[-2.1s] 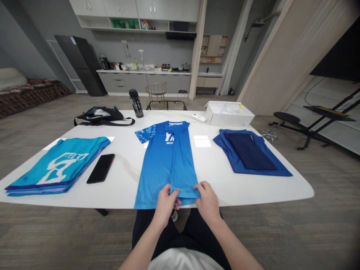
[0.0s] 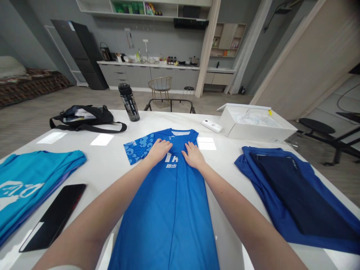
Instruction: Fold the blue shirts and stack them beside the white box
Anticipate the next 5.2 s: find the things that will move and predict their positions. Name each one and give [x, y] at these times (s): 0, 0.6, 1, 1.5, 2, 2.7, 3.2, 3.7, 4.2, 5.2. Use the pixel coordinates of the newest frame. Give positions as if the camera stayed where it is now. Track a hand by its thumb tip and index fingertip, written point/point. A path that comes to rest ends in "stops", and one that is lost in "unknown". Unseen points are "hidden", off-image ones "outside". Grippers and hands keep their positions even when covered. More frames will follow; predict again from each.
blue gradient T-shirt with patterned sleeves: [168, 191] [169, 183] [171, 183] [168, 195] [168, 203] [163, 228] [164, 218] [169, 187] [166, 192] [172, 193]
left hand: [167, 148]/[170, 150] [171, 134]/[170, 133] [173, 135]/[175, 132] [184, 155]/[187, 148] [190, 207]/[192, 192] outside [118, 224]/[119, 208] [137, 172]/[134, 171] [145, 166]/[144, 163] [151, 169]/[154, 167]
right hand: [183, 150]/[186, 143] [182, 151]/[185, 141] [181, 151]/[184, 143] [183, 165]/[187, 154] [187, 219]/[193, 194] outside [138, 177]/[138, 176] [124, 151]/[128, 148] [159, 130]/[153, 131] unknown

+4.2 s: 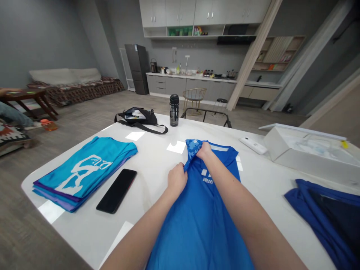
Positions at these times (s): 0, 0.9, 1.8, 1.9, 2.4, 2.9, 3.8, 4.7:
blue gradient T-shirt with patterned sleeves: [201, 202] [209, 206] [215, 205] [215, 205] [214, 208] [215, 226] [235, 269] [230, 263]
left hand: [185, 171]/[184, 168] [190, 175]/[192, 173] [200, 178]/[201, 177] [202, 180]/[202, 178] [199, 187]/[200, 181] [189, 221]/[184, 216] outside outside

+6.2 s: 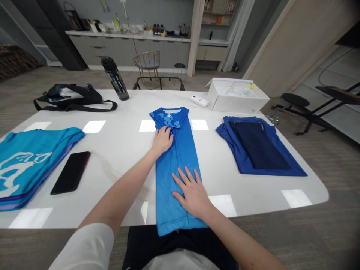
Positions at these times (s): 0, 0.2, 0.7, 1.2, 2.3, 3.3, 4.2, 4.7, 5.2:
blue gradient T-shirt with patterned sleeves: [177, 164] [176, 162] [178, 153] [176, 167] [178, 181] [169, 164] [171, 127] stops
left hand: [174, 135]/[171, 128] [177, 128]/[173, 121] [177, 126]/[177, 118] [181, 177]/[182, 163] [164, 245]/[178, 240] [170, 160]/[176, 161] [167, 111]/[172, 114] [163, 112]/[165, 106] [170, 119]/[169, 112]

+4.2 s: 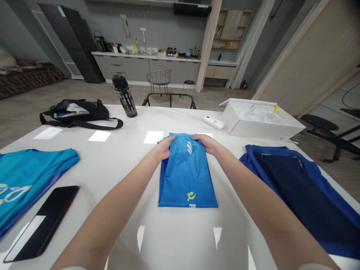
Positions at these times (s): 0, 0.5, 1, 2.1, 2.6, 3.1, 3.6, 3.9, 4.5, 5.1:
blue gradient T-shirt with patterned sleeves: [187, 171] [184, 166] [185, 169] [188, 189] [192, 208] [189, 222] [189, 222] [189, 222] [187, 182] [191, 187]
left hand: [178, 136]/[184, 140] [174, 136]/[175, 129] [181, 145]/[180, 136] [186, 181]/[186, 167] [187, 201]/[186, 182] [179, 213]/[179, 194] [169, 242]/[171, 219] [167, 212]/[171, 206] [172, 149]/[163, 141] [173, 145]/[171, 144]
right hand: [192, 140]/[188, 137] [189, 137]/[188, 132] [189, 145]/[192, 138] [191, 179]/[191, 165] [193, 198]/[194, 180] [207, 208]/[205, 189] [213, 232]/[213, 206] [214, 215]/[213, 205] [198, 152]/[207, 145] [204, 150]/[204, 143]

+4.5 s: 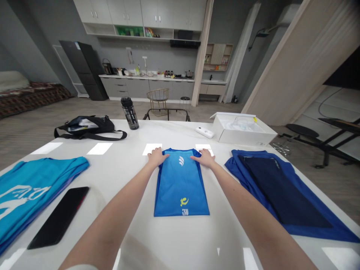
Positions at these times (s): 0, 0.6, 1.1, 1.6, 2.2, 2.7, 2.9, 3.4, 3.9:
blue gradient T-shirt with patterned sleeves: [181, 181] [182, 179] [265, 216] hidden [297, 199] [274, 194] [273, 192] [261, 179] [261, 179]
left hand: [168, 154]/[162, 149] [169, 149]/[168, 149] [211, 151]/[203, 144] outside [263, 159]/[259, 160] [239, 157]/[238, 153] [228, 158]/[228, 155] [106, 197]/[112, 190] [20, 227]/[32, 220]
right hand: [191, 157]/[199, 151] [193, 153]/[194, 148] [289, 155]/[272, 158] outside [301, 161]/[300, 166] [273, 162]/[278, 159] [268, 159]/[274, 152] [109, 205]/[125, 199] [40, 238]/[59, 229]

